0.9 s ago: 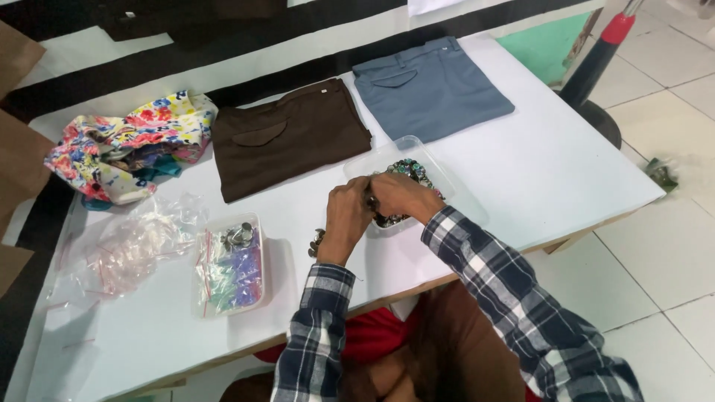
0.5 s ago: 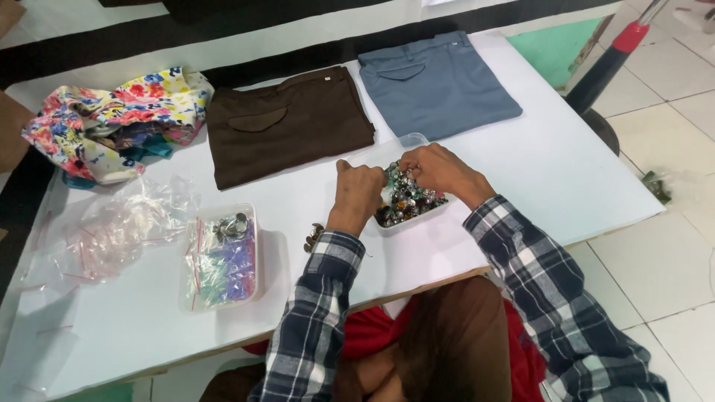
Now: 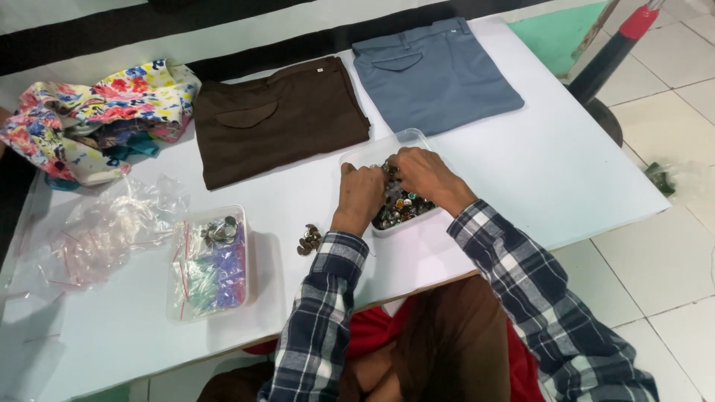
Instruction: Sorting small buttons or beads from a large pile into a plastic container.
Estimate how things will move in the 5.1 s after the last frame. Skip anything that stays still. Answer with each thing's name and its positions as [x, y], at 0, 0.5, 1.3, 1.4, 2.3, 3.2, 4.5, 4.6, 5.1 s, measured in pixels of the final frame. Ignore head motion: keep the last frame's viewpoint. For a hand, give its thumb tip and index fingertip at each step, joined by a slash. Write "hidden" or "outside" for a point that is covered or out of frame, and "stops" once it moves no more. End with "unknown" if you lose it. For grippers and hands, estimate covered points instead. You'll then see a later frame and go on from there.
small brown button: hidden hidden hidden hidden hidden [388, 182] [306, 270] [307, 273] [306, 264]
left hand: [376, 188]/[375, 191] [373, 194]/[372, 188] [380, 194]/[380, 191] [378, 192]/[377, 190] [372, 189]/[375, 189] [381, 189]/[387, 176] [308, 276]/[309, 267] [308, 275]/[309, 266] [304, 270]/[305, 260]
right hand: [402, 176]/[402, 174] [408, 189]/[407, 192] [409, 181]/[407, 188] [402, 185]/[400, 191] [401, 195]/[408, 204] [400, 190]/[389, 180] [319, 269]/[308, 263] [320, 265]/[309, 261] [317, 270]/[318, 245]

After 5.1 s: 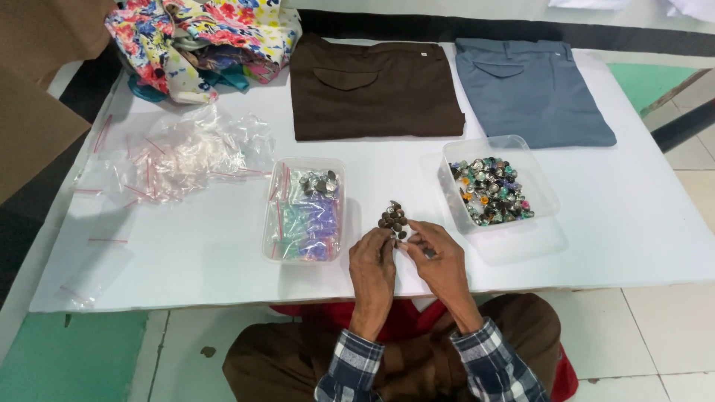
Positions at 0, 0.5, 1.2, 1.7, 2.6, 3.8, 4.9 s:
small brown button: hidden hidden hidden hidden hidden [496, 181] [396, 246]
left hand: [391, 242]/[394, 232] [388, 250]/[388, 231] [396, 245]/[393, 234] [457, 197]/[476, 179] [456, 187]/[458, 190] [484, 183]/[491, 181] [393, 255]/[395, 249]
right hand: [403, 245]/[410, 221] [399, 248]/[404, 222] [409, 241]/[419, 219] [493, 189]/[485, 191] [489, 208]/[489, 212] [500, 191]/[495, 177] [405, 253]/[405, 234]

